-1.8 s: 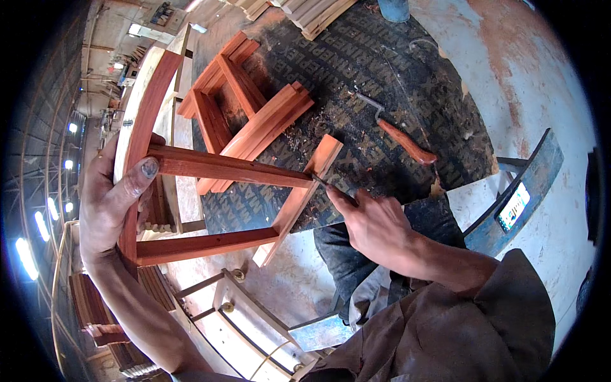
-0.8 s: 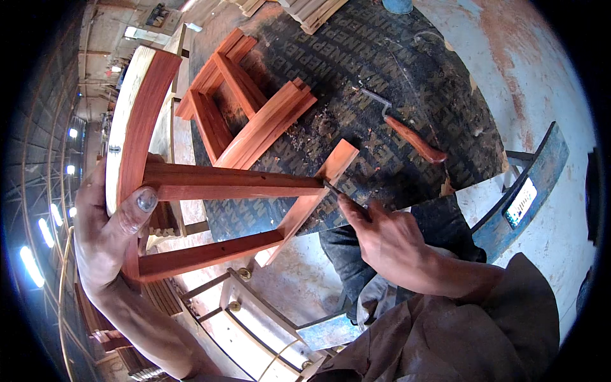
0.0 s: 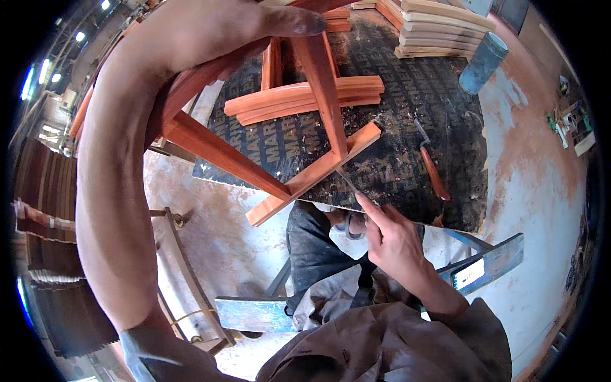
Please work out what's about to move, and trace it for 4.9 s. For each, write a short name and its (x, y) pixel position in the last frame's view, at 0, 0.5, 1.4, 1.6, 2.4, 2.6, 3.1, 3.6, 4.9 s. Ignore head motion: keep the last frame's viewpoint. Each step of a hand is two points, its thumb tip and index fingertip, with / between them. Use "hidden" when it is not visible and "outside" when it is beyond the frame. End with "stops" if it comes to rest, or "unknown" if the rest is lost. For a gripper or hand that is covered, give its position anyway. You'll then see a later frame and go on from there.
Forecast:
red wooden frame with two crossbars: (326, 95) (306, 97) (321, 97) (323, 100) (318, 97) (319, 98) (309, 89) (316, 87) (304, 93)
narrow chisel with brown handle: (357, 191) (351, 181) (344, 173) (348, 180) (345, 172) (341, 164) (325, 207) (321, 213) (293, 216)
left hand: (337, 17)/(306, 13) (359, 25)/(316, 19) (341, 11)/(287, 15) (340, 31)/(295, 15) (297, 26)/(271, 3) (309, 28)/(279, 10) (280, 16)/(249, 21) (289, 3)/(253, 22) (294, 11)/(271, 19)
right hand: (374, 224)/(362, 195) (365, 215)/(357, 185) (364, 207)/(351, 175) (362, 215)/(356, 182) (358, 198)/(348, 174) (353, 194)/(342, 168) (336, 236)/(327, 206) (327, 246)/(316, 214) (320, 241)/(305, 219)

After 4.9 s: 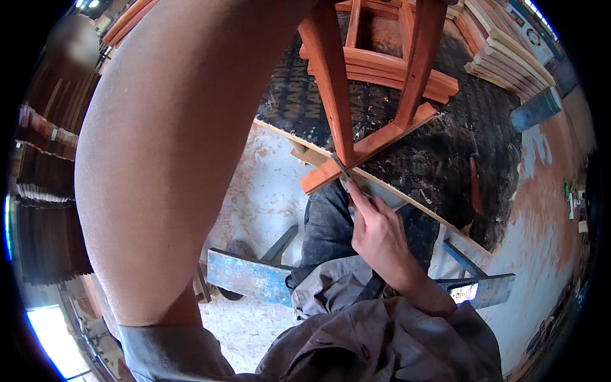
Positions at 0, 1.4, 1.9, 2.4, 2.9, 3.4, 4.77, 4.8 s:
red wooden frame with two crossbars: (420, 62) (462, 101) (463, 94) (466, 93) (469, 94) (479, 91) (457, 79) (455, 79)
narrow chisel with brown handle: (348, 178) hidden (468, 147) stops
offset scraper with red-orange handle: (475, 177) (464, 165) (414, 149) (419, 164) (418, 166) (402, 148) (406, 160) (407, 166)
left hand: outside (473, 46)/(443, 15) (477, 40)/(441, 13) (478, 40)/(441, 4) (483, 41)/(447, 9) (498, 59)/(462, 20) (477, 31)/outside (473, 29)/outside
right hand: (361, 213)/(354, 186) (463, 190)/(472, 175) (410, 178)/(419, 145) (414, 192)/(425, 158) (412, 196)/(423, 163) (400, 188)/(412, 147) (404, 198)/(415, 160) (407, 202)/(418, 165)

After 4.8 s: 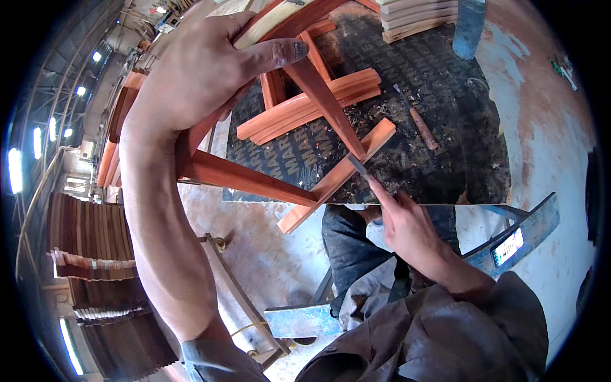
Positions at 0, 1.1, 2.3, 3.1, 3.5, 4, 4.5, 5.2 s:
red wooden frame with two crossbars: (326, 101) (355, 73) (351, 82) (336, 96) (348, 92) (333, 97) (341, 82) (344, 75)
offset scraper with red-orange handle: (369, 178) (343, 183) (340, 181) (326, 195) (341, 202) (339, 209) (364, 193) (461, 142)
left hand: (297, 49)/(276, 26) (294, 50)/(266, 15) (305, 50)/(282, 18) (306, 46)/(293, 17) (322, 20)/(311, 11) (295, 54)/(292, 3) (293, 40)/(285, 11) (271, 62)/(267, 24)
right hand: (386, 209)/(374, 174) (358, 215)/(345, 185) (358, 209)/(347, 179) (344, 224)/(332, 187) (359, 231)/(348, 196) (359, 233)/(343, 204) (383, 223)/(369, 192) (461, 178)/(467, 144)

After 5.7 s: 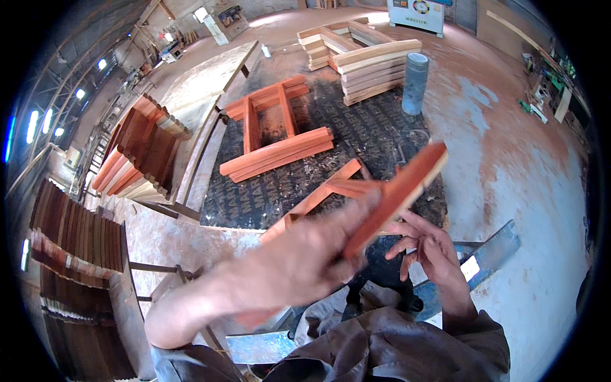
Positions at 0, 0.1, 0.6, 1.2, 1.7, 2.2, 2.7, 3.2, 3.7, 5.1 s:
red wooden frame with two crossbars: (355, 191) (365, 207) (373, 227) (282, 159) (289, 154) (287, 152) (289, 149) (283, 153) (285, 150) (275, 154)
narrow chisel with brown handle: (366, 171) (366, 171) (366, 171) (366, 171) (369, 158) (347, 204) (337, 212) (333, 213) (333, 210) (329, 210)
left hand: (355, 261)/(371, 189) (377, 300)/(392, 235) (312, 211)/(304, 196) (199, 146)/(195, 122) (224, 148)/(217, 134) (257, 117)/(239, 121) (266, 119)/(249, 102) (250, 119)/(236, 98) (255, 115)/(241, 103) (238, 114)/(222, 92)
right hand: (426, 232)/(400, 212) (444, 244)/(407, 237) (419, 272)/(403, 270) (345, 231)/(343, 221) (368, 172)/(374, 165) (360, 228)/(351, 205) (347, 237)/(337, 212) (341, 237)/(332, 212) (341, 236)/(333, 208) (334, 238)/(332, 206)

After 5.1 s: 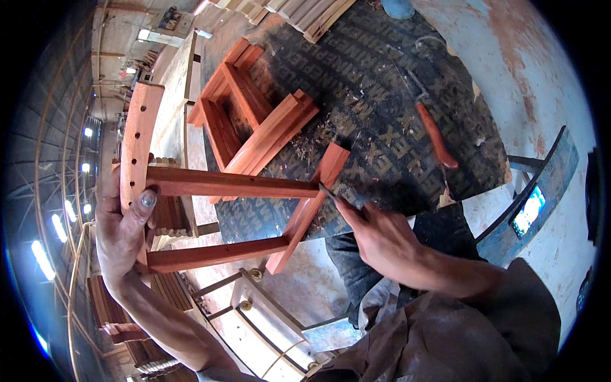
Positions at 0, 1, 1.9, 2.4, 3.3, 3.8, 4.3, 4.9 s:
red wooden frame with two crossbars: (232, 185) (228, 186) (212, 205) (208, 213) (215, 200) (207, 214) (217, 192) (224, 148)
narrow chisel with brown handle: (342, 202) (337, 194) (344, 214) (336, 205) (329, 205) (323, 209) (318, 225) (314, 230)
left hand: (148, 192)/(133, 160) (142, 193)/(131, 169) (160, 195)/(129, 150) (157, 179)/(155, 183) (157, 164)/(151, 154) (151, 189)/(141, 167) (152, 171)/(148, 167) (153, 138)/(140, 131)
right hand: (362, 233)/(343, 196) (353, 209)/(335, 191) (377, 233)/(350, 212) (372, 226)/(343, 205) (365, 224)/(337, 205) (360, 227)/(332, 207) (352, 239)/(324, 220) (342, 247)/(317, 227)

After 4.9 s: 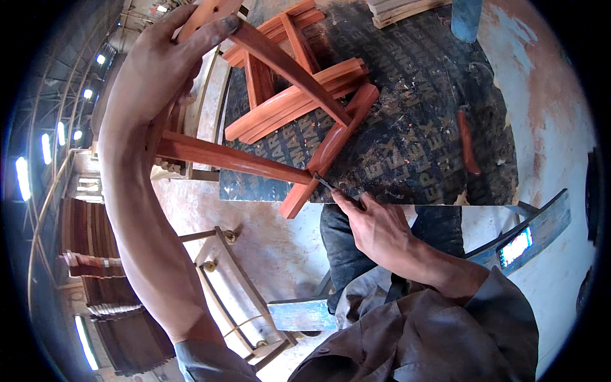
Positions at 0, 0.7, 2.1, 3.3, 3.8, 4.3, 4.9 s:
red wooden frame with two crossbars: (292, 72) (293, 71) (277, 108) (247, 134) (249, 125) (264, 120) (282, 75)
narrow chisel with brown handle: (337, 192) (334, 191) (305, 180) (321, 188) (322, 200) (322, 196) (429, 90)
left hand: (232, 26)/(202, 25) (226, 21)/(206, 22) (216, 23)/(207, 56) (192, 77)/(191, 86) (198, 62)/(196, 68) (206, 42)/(205, 46) (227, 23)/(206, 3)
right hand: (356, 219)/(338, 191) (350, 212)/(330, 181) (333, 208)/(315, 181) (346, 220)/(325, 191) (344, 224)/(329, 200) (341, 220)/(326, 194) (439, 142)/(438, 98)

